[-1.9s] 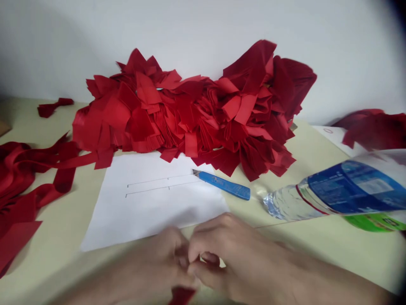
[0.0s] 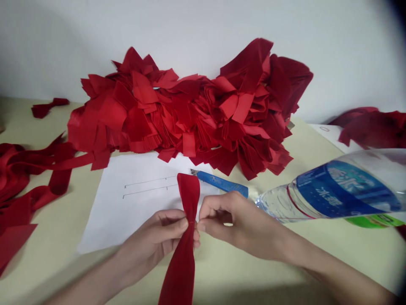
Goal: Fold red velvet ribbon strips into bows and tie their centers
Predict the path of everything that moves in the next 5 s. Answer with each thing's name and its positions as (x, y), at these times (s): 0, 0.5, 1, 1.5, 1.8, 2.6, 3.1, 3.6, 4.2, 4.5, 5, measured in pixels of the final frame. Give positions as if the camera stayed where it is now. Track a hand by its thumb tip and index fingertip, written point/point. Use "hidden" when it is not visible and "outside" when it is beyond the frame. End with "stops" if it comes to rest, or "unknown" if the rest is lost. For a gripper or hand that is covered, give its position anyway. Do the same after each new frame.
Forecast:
red velvet ribbon bow: (190, 227) (186, 220) (188, 223) (189, 207) (183, 211) (171, 201) (168, 201) (170, 200) (182, 210) (181, 211) (187, 216)
blue utility knife: (221, 184) (221, 184) (221, 184) (221, 184) (221, 184) (212, 184) (209, 183) (209, 173) stops
water bottle wound with red thread: (336, 188) (336, 188) (337, 188) (330, 190) (329, 191) (320, 173) stops
left hand: (192, 218)/(196, 225) (188, 211)/(190, 214) (189, 212)/(184, 216) (183, 197)/(185, 211) (188, 215)/(187, 223) (177, 195)/(175, 212) (174, 195)/(168, 213) (177, 192)/(177, 212) (184, 206)/(189, 208) (184, 208)/(188, 216) (188, 211)/(192, 237)
right hand: (202, 224)/(203, 238) (194, 212)/(194, 221) (191, 223)/(184, 220) (192, 205)/(195, 211) (184, 211)/(198, 219) (206, 189)/(202, 179) (204, 190)/(199, 187) (211, 186)/(197, 176) (194, 202)/(195, 208) (193, 207)/(193, 213) (196, 215)/(196, 219)

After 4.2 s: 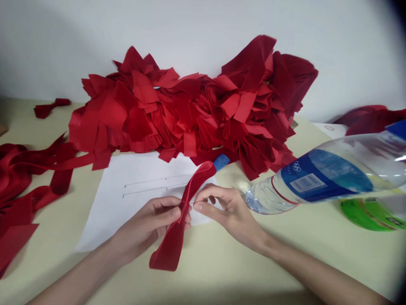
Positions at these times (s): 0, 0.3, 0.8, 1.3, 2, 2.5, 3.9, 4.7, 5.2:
red velvet ribbon bow: (182, 212) (181, 212) (188, 218) (185, 216) (186, 215) (188, 219) (181, 211) (189, 192) (189, 187)
left hand: (184, 207)/(190, 210) (185, 209)/(189, 218) (189, 212)/(193, 239) (188, 212)/(190, 211) (186, 210)/(187, 210) (191, 222)/(191, 228) (183, 206)/(172, 208) (160, 199)/(165, 190) (155, 188)/(156, 183)
right hand: (195, 204)/(196, 210) (193, 209)/(194, 214) (197, 217)/(196, 221) (193, 211)/(192, 215) (191, 215)/(193, 216) (190, 226)/(189, 226) (201, 189)/(199, 200) (214, 183)/(213, 176) (215, 181)/(219, 182)

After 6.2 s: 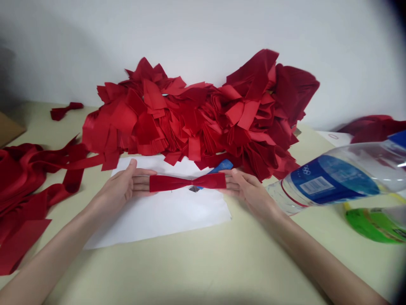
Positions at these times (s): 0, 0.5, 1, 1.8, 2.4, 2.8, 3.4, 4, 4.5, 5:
red velvet ribbon bow: (191, 182) (179, 179) (173, 176) (170, 173) (171, 173) (172, 173) (173, 173) (172, 172) (171, 172) (163, 180)
blue utility knife: (214, 172) (214, 172) (218, 180) (221, 174) stops
left hand: (139, 159)/(156, 170) (145, 182)/(145, 174) (140, 180)/(142, 174) (135, 176)/(138, 170) (132, 182)/(152, 180) (135, 178)/(150, 180) (137, 176)/(135, 172) (136, 174)/(143, 167) (161, 188)/(172, 183) (165, 181)/(169, 183)
right hand: (230, 169)/(218, 170) (214, 177)/(210, 170) (214, 172)/(209, 172) (197, 168)/(195, 163) (200, 168)/(198, 163) (202, 169)/(201, 164) (203, 169)/(201, 164) (203, 168)/(199, 165) (183, 175)/(181, 171) (175, 182)/(171, 174)

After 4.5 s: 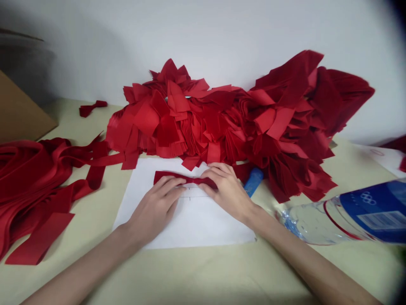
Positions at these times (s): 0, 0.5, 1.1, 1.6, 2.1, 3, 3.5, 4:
red velvet ribbon bow: (189, 180) (183, 189) (186, 196) (186, 201) (188, 206) (195, 175) stops
left hand: (178, 196)/(190, 191) (186, 190)/(188, 192) (192, 200)/(195, 200) (193, 204)/(195, 210) (194, 211)/(194, 215) (166, 174)/(163, 166) (162, 172)/(160, 170) (155, 161)/(161, 164)
right hand: (202, 183)/(199, 179) (197, 192)/(193, 183) (197, 196)/(194, 193) (198, 194)/(196, 201) (196, 206)/(194, 212) (219, 173)/(215, 165) (222, 168)/(223, 163) unknown

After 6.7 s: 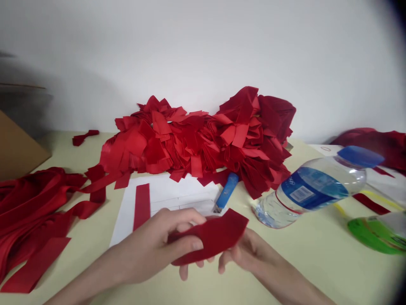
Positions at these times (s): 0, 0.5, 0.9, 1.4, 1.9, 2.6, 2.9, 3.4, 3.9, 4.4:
red velvet ribbon strip: (206, 237) (250, 225) (239, 252) (213, 258) (194, 218) (207, 212) (210, 211) (211, 210) (212, 211) (183, 208)
left hand: (202, 239)/(207, 240) (168, 239)/(167, 239) (166, 206)/(171, 206) (190, 223)/(188, 219) (159, 189)/(161, 189) (167, 201)/(164, 204) (174, 209)/(169, 212) (174, 209)/(170, 210) (174, 209)/(170, 213) (145, 212)/(141, 213)

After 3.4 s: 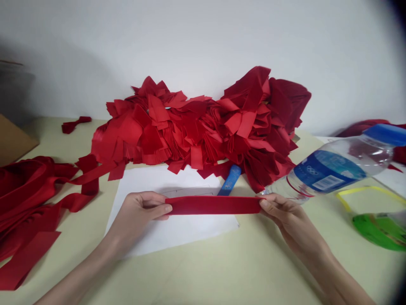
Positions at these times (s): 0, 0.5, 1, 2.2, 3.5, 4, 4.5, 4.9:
red velvet ribbon strip: (213, 205) (214, 206) (183, 203) (188, 200) (207, 203) (211, 203) (207, 202) (204, 202)
left hand: (173, 204)/(168, 204) (173, 204)/(169, 207) (141, 206)/(137, 207) (158, 201)/(154, 203) (175, 189)/(179, 185) (190, 196)/(193, 196) (165, 214)/(168, 174) (156, 218)/(164, 180)
right hand: (259, 199)/(258, 202) (258, 199)/(261, 206) (226, 189)/(231, 196) (223, 190)/(223, 187) (259, 179)/(262, 181) (247, 184)/(243, 187) (239, 187)/(231, 185) (213, 206)/(205, 206)

